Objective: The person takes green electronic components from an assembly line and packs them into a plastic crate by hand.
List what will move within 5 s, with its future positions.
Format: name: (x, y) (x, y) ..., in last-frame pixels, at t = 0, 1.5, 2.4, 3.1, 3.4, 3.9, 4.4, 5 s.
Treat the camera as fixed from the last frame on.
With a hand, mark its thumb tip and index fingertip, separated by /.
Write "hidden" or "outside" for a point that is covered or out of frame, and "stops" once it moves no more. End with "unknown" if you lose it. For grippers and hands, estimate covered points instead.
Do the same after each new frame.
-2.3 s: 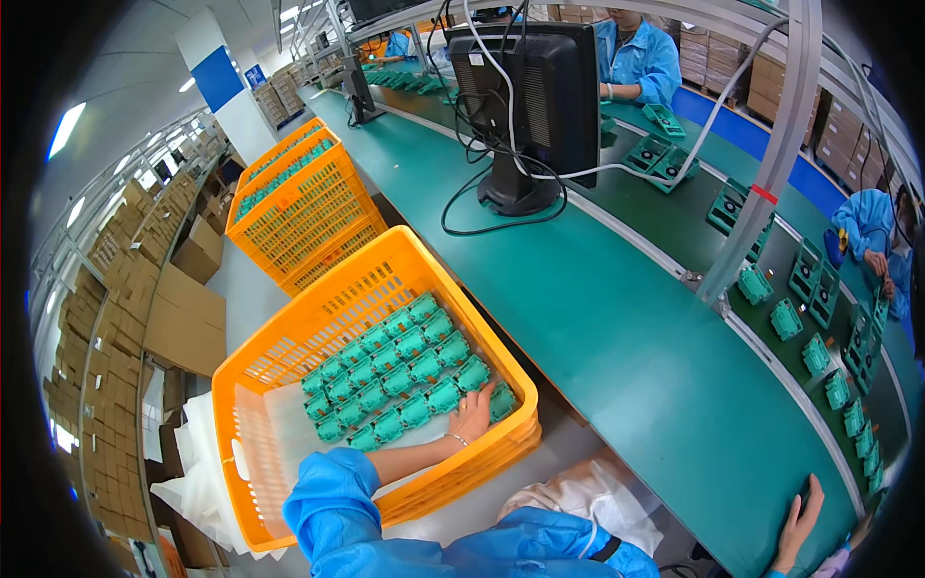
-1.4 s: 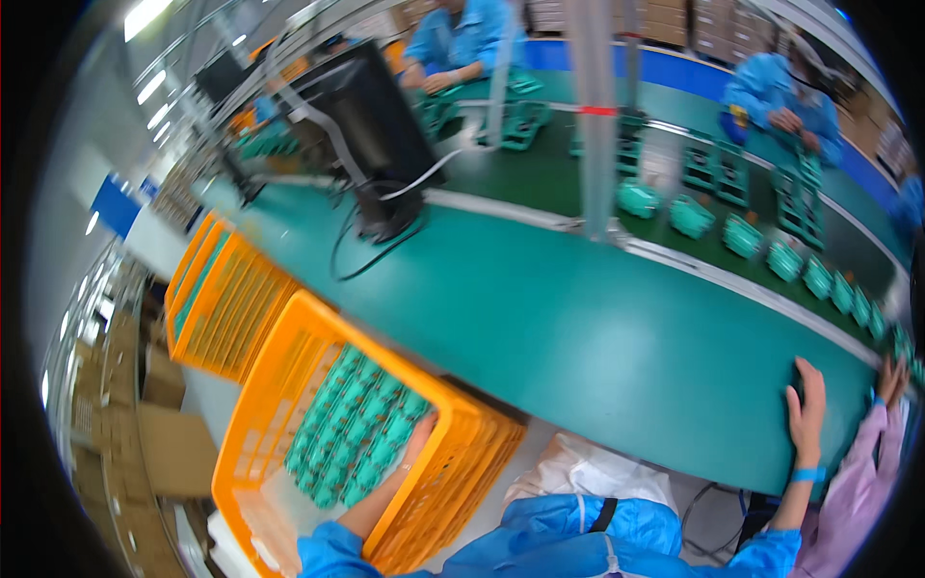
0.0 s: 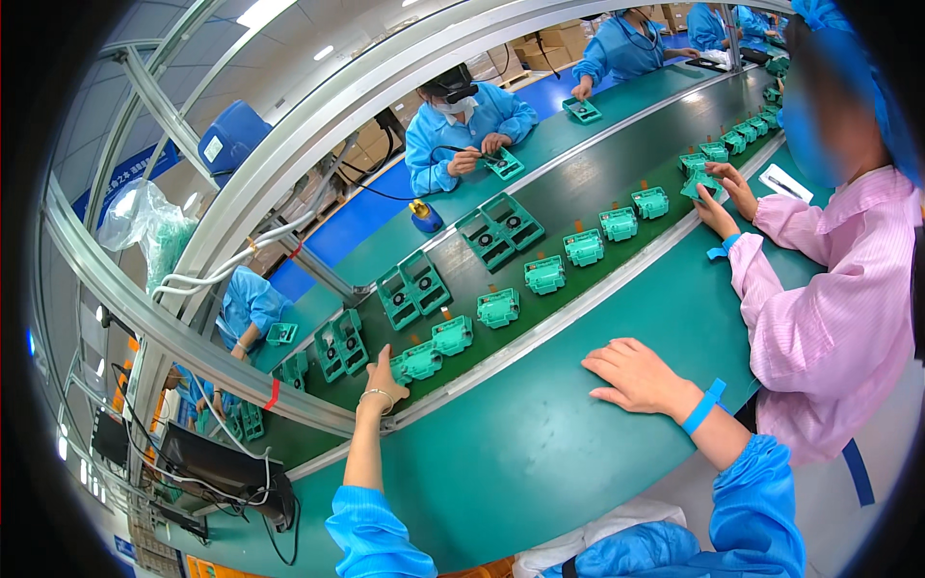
green plastic component: (416, 363) (459, 341) (488, 422) (495, 423) (498, 424) (497, 423) (460, 434) (449, 440)
green plastic component: (452, 335) (486, 323) (528, 402) (531, 410) (531, 410) (531, 410) (495, 426) (481, 432)
green plastic component: (499, 308) (515, 297) (565, 375) (520, 418) stops
green plastic component: (545, 275) (545, 275) (545, 275) (545, 275) (557, 269) (566, 278) (591, 374) (568, 393)
green plastic component: (584, 247) (584, 247) (584, 247) (584, 247) (587, 249) (589, 257) (632, 346) (607, 366)
green plastic component: (619, 224) (619, 224) (619, 224) (619, 224) (620, 228) (611, 231) (673, 316) (646, 331)
left hand: (404, 397)/(387, 345) (479, 360)/(449, 327) (504, 444)/(476, 405) (519, 443)/(482, 416) (518, 443)/(482, 420) (517, 442)/(482, 419) (522, 440)/(484, 410) (509, 452)/(465, 412)
right hand: (593, 397)/(588, 366) (499, 340)/(491, 297) (542, 428)/(542, 378) (564, 295)/(552, 242) (562, 299)/(550, 250) (573, 303)/(563, 259) (638, 377)/(627, 325) (619, 395)/(607, 339)

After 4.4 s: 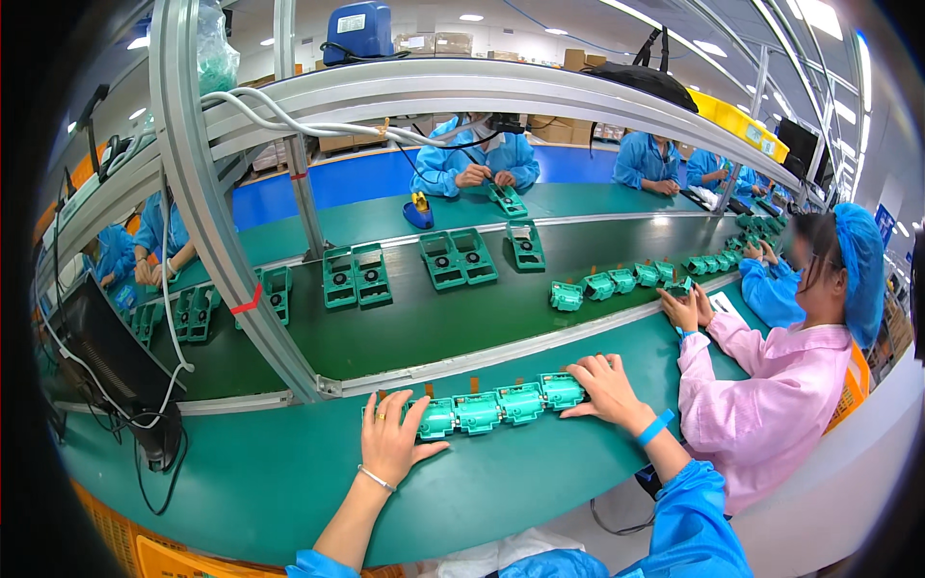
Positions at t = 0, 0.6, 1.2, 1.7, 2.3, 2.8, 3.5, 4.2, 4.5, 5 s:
green plastic component: (387, 419) (371, 422) (353, 417) (178, 525) hidden hidden hidden hidden hidden hidden
green plastic component: (434, 418) (415, 421) (400, 414) (214, 530) outside outside hidden hidden hidden hidden
green plastic component: (520, 403) (501, 411) stops
green plastic component: (562, 390) (541, 397) stops
green plastic component: (600, 379) (577, 381) stops
left hand: (445, 443)/(422, 401) (428, 451)/(398, 400) (417, 433)/(383, 390) (257, 537)/(188, 492) outside outside outside outside outside outside
right hand: (562, 416)/(566, 370) (544, 426)/(549, 374) (549, 439)/(548, 409) (557, 437)/(550, 414) (567, 409)/(559, 390) (575, 403)/(567, 386) (573, 406)/(565, 391) (572, 408)/(563, 394) (572, 410)/(565, 397) (561, 422)/(556, 408)

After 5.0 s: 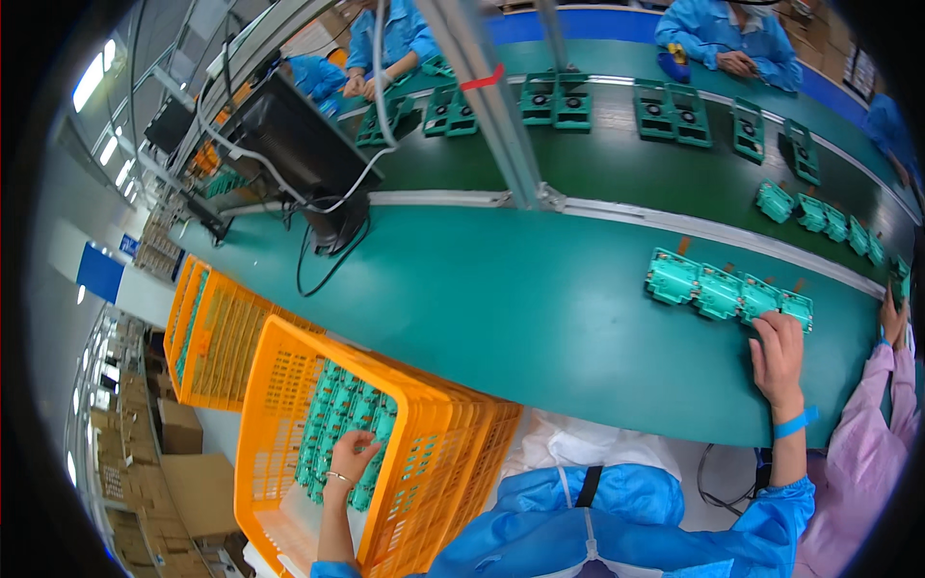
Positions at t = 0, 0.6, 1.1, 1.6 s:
left hand: (379, 455)/(371, 443) (412, 340)/(406, 318) (455, 308)/(464, 261) (685, 320)/(722, 264)
right hand: (754, 341)/(759, 322) (734, 345)/(745, 328) (729, 346)/(742, 330) (738, 337)/(752, 320)

